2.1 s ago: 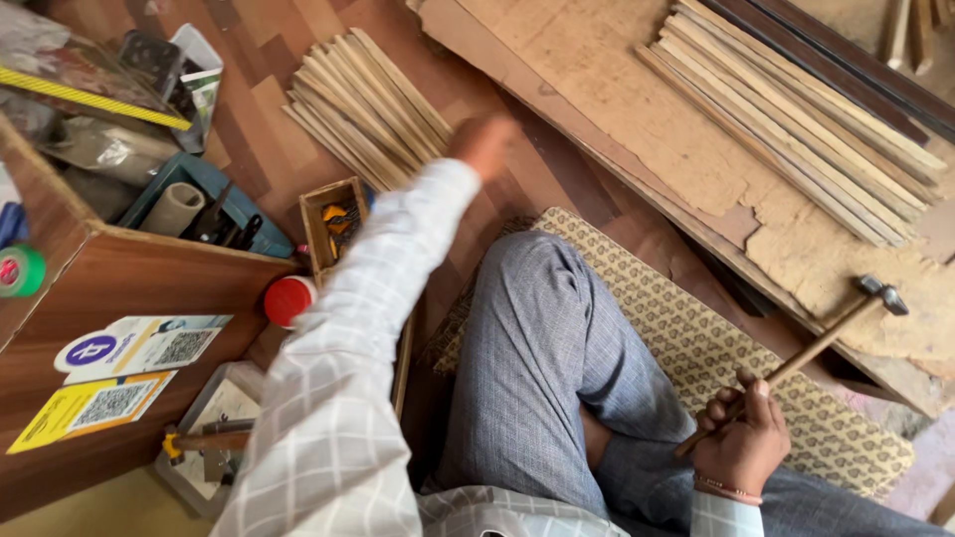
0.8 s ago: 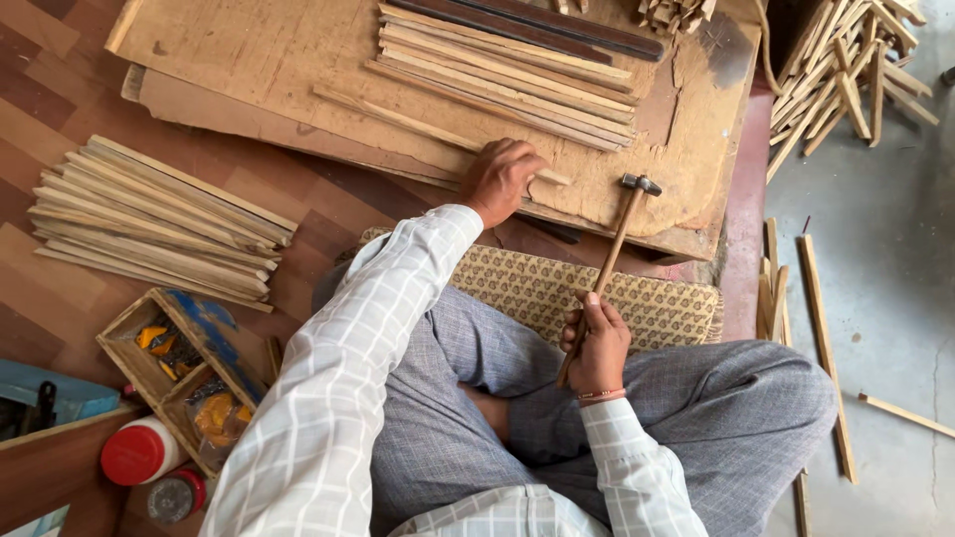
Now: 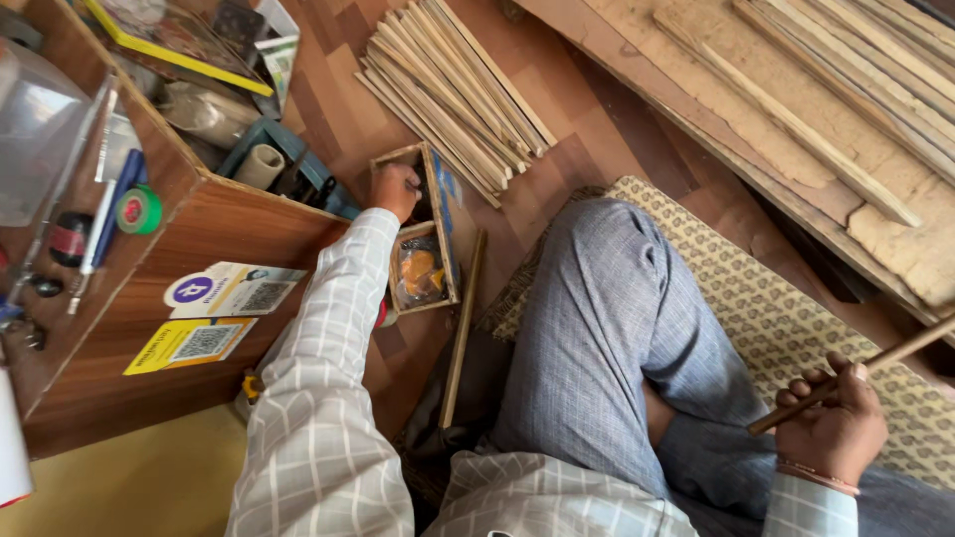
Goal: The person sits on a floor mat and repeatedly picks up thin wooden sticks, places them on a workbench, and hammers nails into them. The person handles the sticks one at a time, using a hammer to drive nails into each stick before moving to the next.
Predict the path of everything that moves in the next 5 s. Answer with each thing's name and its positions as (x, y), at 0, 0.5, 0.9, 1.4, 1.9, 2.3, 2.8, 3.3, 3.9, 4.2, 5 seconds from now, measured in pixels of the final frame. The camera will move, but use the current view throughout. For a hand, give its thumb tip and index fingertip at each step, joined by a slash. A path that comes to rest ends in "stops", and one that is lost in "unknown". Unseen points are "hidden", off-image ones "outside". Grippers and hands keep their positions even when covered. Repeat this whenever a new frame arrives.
small hammer with wooden handle: (880, 362) (876, 347) (862, 345) (858, 345) (857, 342) (856, 341) (866, 348) (857, 345) (859, 349) (885, 336) (890, 339)
thin wooden stick: (786, 119) (786, 119) (786, 119) (786, 119) (786, 119) (786, 119) (786, 119) (760, 106) stops
left hand: (416, 185)/(419, 179) (420, 193)/(422, 187) (412, 193)/(410, 192) (412, 201)/(414, 199) (414, 197)/(412, 195) (407, 175)/(405, 169) (787, 171)/(794, 169) (890, 213)/(888, 211) (895, 217)/(891, 215) stops
right hand: (865, 370)/(833, 359) (841, 373)/(815, 361) (830, 369)/(804, 355) (826, 366)/(800, 354) (824, 365)/(798, 353) (821, 364)/(796, 350) (831, 369)/(807, 352) (822, 369)/(796, 353) (823, 370)/(798, 355) (827, 380)/(822, 373) (834, 388)/(848, 385)

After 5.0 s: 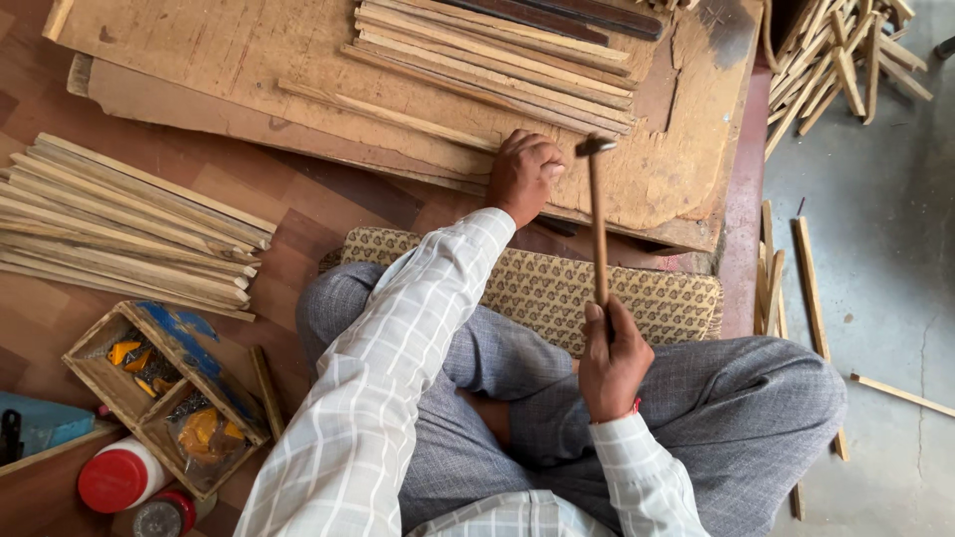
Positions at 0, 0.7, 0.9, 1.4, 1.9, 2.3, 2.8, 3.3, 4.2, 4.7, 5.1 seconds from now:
small hammer with wooden handle: (600, 249) (598, 241) (604, 240) (613, 249) (615, 257) (620, 258) (623, 284) (617, 254) (596, 261) stops
thin wooden stick: (418, 124) (417, 125) (419, 125) (427, 122) (466, 47) (408, 135) (416, 141) (416, 141) (416, 141) (412, 135) (411, 133)
left hand: (560, 165)/(556, 163) (555, 172)/(552, 164) (555, 170)/(552, 162) (559, 147)/(566, 145) outside (295, 87)/(264, 93) (143, 343)/(151, 338) (167, 346)/(162, 345) (518, 158)/(518, 154) (546, 152)/(547, 154) (552, 156)/(550, 156)
right hand: (591, 305)/(599, 295) (595, 301)/(604, 290) (596, 298)/(605, 286) (601, 297)/(589, 293) (603, 287)/(588, 283) (607, 290)/(592, 286) (627, 282)/(608, 281) (610, 289)/(590, 287) (592, 293)/(570, 289) stops

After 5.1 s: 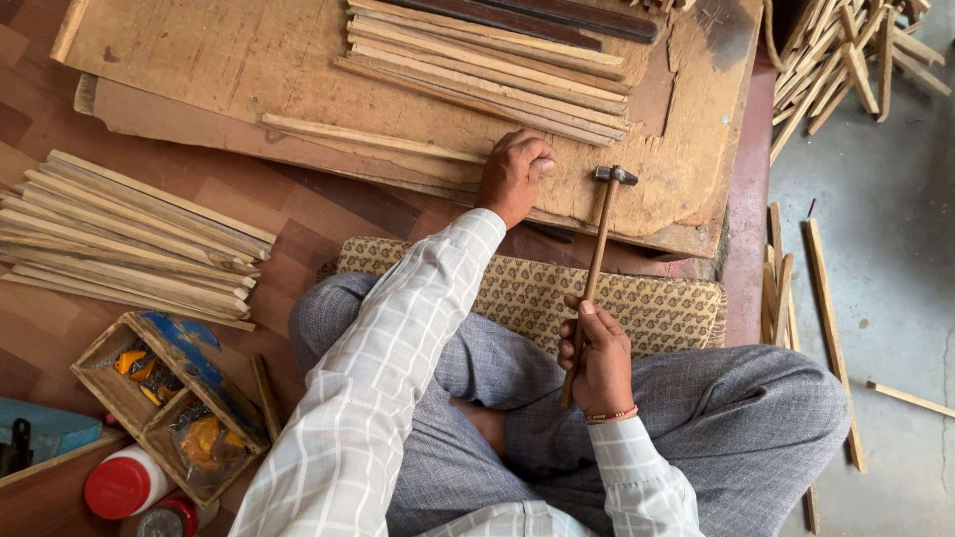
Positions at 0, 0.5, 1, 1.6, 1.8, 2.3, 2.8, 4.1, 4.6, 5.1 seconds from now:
small hammer with wooden handle: (595, 270) (587, 248) (602, 245) (604, 244) (587, 252) (594, 249) (636, 257) (625, 265) (617, 267) (614, 256)
thin wooden stick: (403, 143) (404, 143) (401, 144) (400, 144) (403, 144) (400, 145) (427, 128) (512, 72) stops
thin wooden stick: hidden hidden hidden hidden hidden hidden hidden (179, 193) (418, 143) (415, 158)
left hand: (549, 162)/(547, 162) (551, 168)/(549, 165) (556, 166)/(552, 170) (557, 169)/(553, 163) (549, 171)/(549, 165) (548, 174)/(546, 165) (581, 154)/(588, 159) (261, 207)/(278, 197) (515, 170)/(527, 161) (436, 200)/(426, 169)
right hand: (589, 305)/(566, 300) (584, 303)/(591, 292) (599, 307)/(608, 290) (599, 309)/(613, 294) (588, 305)/(596, 297) (593, 303)/(607, 286) (616, 306)/(604, 305) (613, 297)/(599, 290) (605, 299)/(589, 292) (606, 286)/(584, 285)

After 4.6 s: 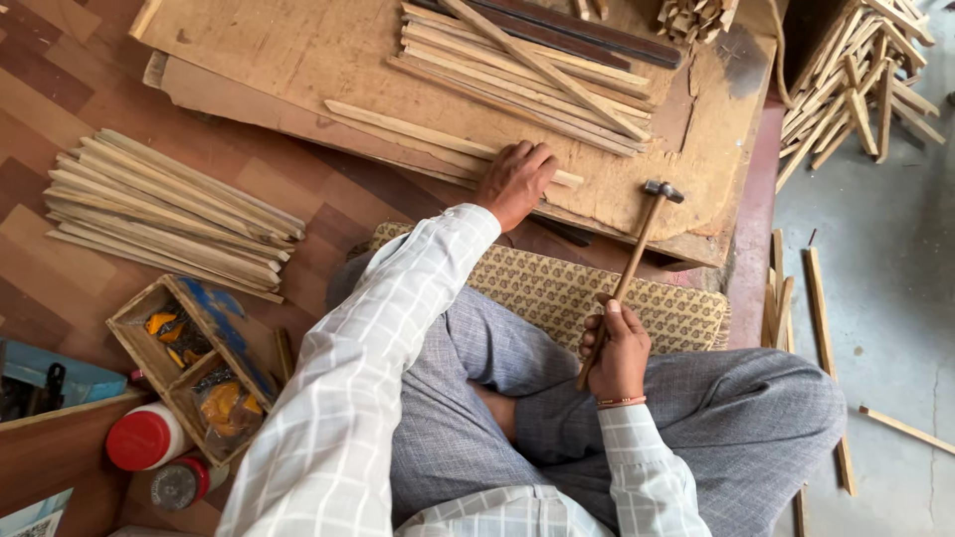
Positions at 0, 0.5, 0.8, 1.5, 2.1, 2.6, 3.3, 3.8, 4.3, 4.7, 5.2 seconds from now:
small hammer with wooden handle: (628, 273) (626, 263) (621, 277) (622, 267) (608, 272) (607, 275) (604, 276) (612, 262) (606, 265) (618, 256) (611, 262)
left hand: (539, 175)/(551, 168) (470, 190)/(464, 160) (171, 281)/(170, 272) (186, 325)/(195, 321) (229, 245)/(229, 227) (569, 164)/(572, 160) (572, 179)/(569, 178) (575, 187)/(574, 186) stops
right hand: (615, 302)/(600, 295) (616, 290)/(595, 289) (619, 291)/(598, 290) (613, 297)/(594, 293) (602, 300)/(586, 294) (596, 304)/(579, 298) (595, 306)/(577, 300) (597, 309)/(589, 306) (599, 319)/(606, 309) stops

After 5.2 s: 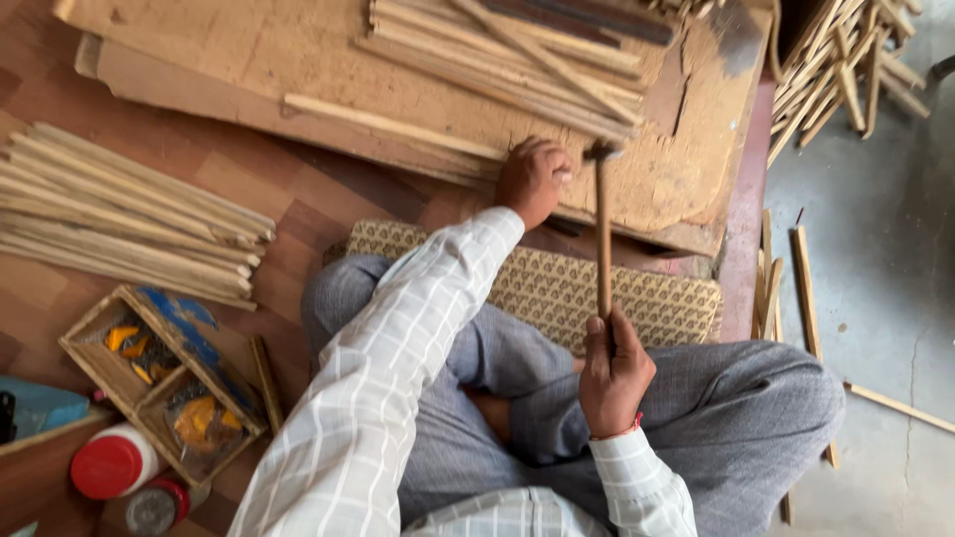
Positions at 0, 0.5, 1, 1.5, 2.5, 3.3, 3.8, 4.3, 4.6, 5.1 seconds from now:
small hammer with wooden handle: (603, 254) (601, 247) (624, 258) (618, 269) (616, 280) (607, 271) (591, 273) (601, 271) stops
thin wooden stick: (425, 137) (427, 138) (438, 118) (348, 48) (430, 136) (430, 136) (430, 136) (430, 136) (423, 129) (421, 130)
left hand: (566, 176)/(563, 174) (561, 178)/(560, 171) (594, 113)/(623, 86) outside (154, 319)/(166, 314) (166, 337)/(159, 333) (143, 326)/(143, 319) (534, 178)/(539, 178) (556, 162)/(556, 162) (559, 166)/(557, 166)
right hand: (594, 316)/(600, 306) (595, 311)/(604, 299) (606, 310)/(597, 299) (602, 303)/(591, 297) (613, 288)/(597, 285) (596, 303)/(584, 296) (584, 305)/(570, 297) stops

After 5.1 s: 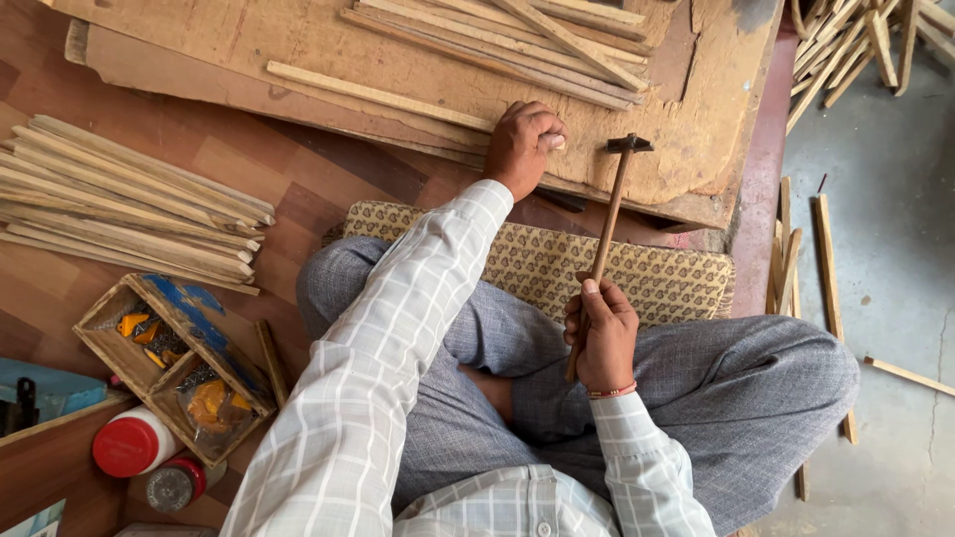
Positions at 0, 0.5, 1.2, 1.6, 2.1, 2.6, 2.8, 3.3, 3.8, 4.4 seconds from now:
small hammer with wooden handle: (604, 246) (596, 229) (592, 234) (609, 222) (589, 232) (644, 235) (637, 237) (631, 231) (629, 235) (614, 245)
thin wooden stick: (413, 106) (412, 107) (414, 107) (412, 106) (412, 105) (456, 73) (456, 51) (462, 83) stops
thin wooden stick: hidden hidden hidden hidden hidden hidden hidden hidden (108, 200) (425, 111)
left hand: (561, 139)/(559, 139) (562, 144)/(562, 145) (561, 142)/(562, 144) (560, 141)/(561, 134) (558, 146)/(556, 139) (598, 124)/(615, 116) (632, 81)/(634, 84) (327, 128)/(332, 115) (206, 236)/(226, 217) (537, 132)/(548, 127)
right hand: (592, 282)/(578, 277) (588, 289)/(595, 277) (587, 292)/(594, 287) (598, 291)/(605, 277) (583, 286)/(588, 282) (620, 282)/(608, 284) (618, 281)/(609, 275) (614, 269)/(604, 265) (610, 278)/(602, 272) (601, 282)/(591, 275)

